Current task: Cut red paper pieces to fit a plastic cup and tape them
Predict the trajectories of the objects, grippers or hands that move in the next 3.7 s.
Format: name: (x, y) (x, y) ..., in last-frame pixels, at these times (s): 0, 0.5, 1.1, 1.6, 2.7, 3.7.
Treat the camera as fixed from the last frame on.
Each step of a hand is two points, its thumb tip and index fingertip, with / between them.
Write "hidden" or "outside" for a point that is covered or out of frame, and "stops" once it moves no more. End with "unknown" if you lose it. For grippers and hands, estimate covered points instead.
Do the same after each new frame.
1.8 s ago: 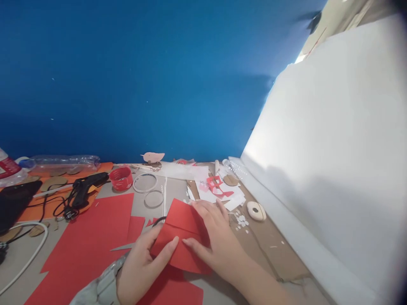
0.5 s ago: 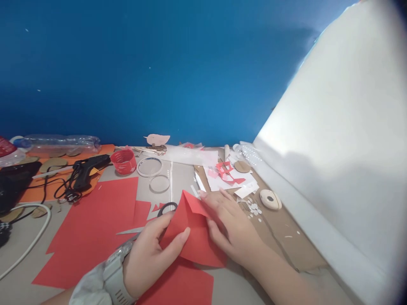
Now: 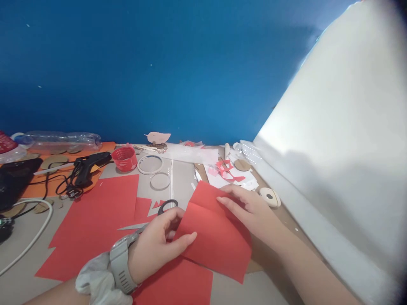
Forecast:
creased red paper sheet: (214, 230) (206, 257) (197, 244) (197, 233) (192, 247) (196, 238)
left hand: (195, 231)/(196, 226) (191, 238)/(191, 229) (188, 229)/(194, 229) (188, 226)/(174, 196) (183, 216)/(186, 215) (172, 208)/(175, 203)
right hand: (223, 195)/(219, 200) (206, 209)/(202, 217) (198, 235)/(191, 205) (198, 236)/(192, 205) (197, 226)/(196, 223) (209, 204)/(213, 218)

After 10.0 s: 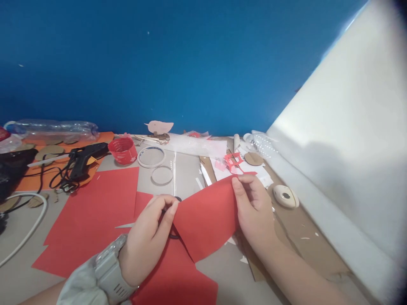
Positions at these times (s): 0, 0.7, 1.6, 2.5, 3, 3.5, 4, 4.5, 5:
creased red paper sheet: (207, 214) (209, 212) (211, 186) (171, 180) (202, 206) (183, 192) (177, 188) (168, 184) (174, 189)
left hand: (176, 203)/(179, 209) (180, 205)/(183, 213) (163, 204)/(171, 228) (172, 201)/(173, 234) (188, 227)/(188, 250) (180, 215)/(182, 239) (178, 210)/(177, 233) (176, 205)/(174, 230) (179, 211)/(181, 239)
right hand: (235, 179)/(232, 183) (238, 178)/(234, 181) (244, 174)/(242, 170) (231, 195)/(221, 175) (198, 237)/(189, 232) (200, 215)/(197, 226) (205, 207)/(207, 217) (210, 199)/(210, 204) (212, 220)/(206, 226)

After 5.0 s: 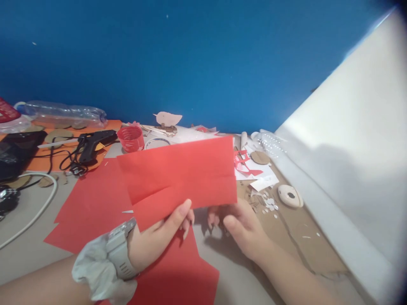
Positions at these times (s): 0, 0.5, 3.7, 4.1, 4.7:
creased red paper sheet: (182, 179) (197, 193) hidden (269, 188) (220, 180)
left hand: (188, 200)/(188, 227) (194, 214)/(201, 217) (185, 202)/(187, 214) (180, 192)/(184, 202) (179, 191)/(176, 218)
right hand: (221, 211)/(213, 217) (207, 212)/(214, 233) unknown

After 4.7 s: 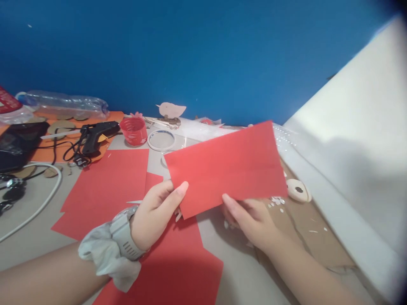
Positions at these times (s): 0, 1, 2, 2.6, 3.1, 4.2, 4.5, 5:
creased red paper sheet: (228, 171) (188, 172) (196, 166) (206, 167) (222, 173) (245, 248) (216, 259) (206, 240)
left hand: (185, 183)/(181, 210) (191, 193)/(182, 220) (198, 203)/(200, 217) (177, 186)/(171, 154) (205, 206)/(197, 167) (211, 215)/(216, 221) (211, 224)/(210, 232) (201, 211)/(200, 213)

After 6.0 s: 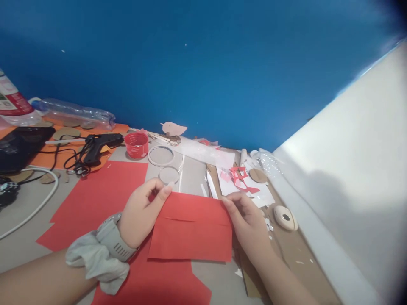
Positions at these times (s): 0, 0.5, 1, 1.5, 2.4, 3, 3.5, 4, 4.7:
creased red paper sheet: (193, 227) (201, 210) (190, 206) (202, 227) (194, 246) (190, 263) (189, 272) stops
left hand: (171, 186)/(165, 200) (175, 195)/(182, 185) (170, 196)/(171, 203) (187, 253)/(186, 273) (184, 212)/(183, 188) (196, 224)/(190, 211) (191, 220)/(198, 224) (191, 220)/(197, 229) (191, 218)/(192, 231)
right hand: (224, 199)/(224, 208) (236, 193)/(234, 202) (246, 199)/(247, 205) (234, 213)/(207, 193) (214, 219)/(204, 205) (199, 232)/(191, 218) (201, 219)/(199, 218) (201, 219)/(199, 219) (202, 218)/(201, 222)

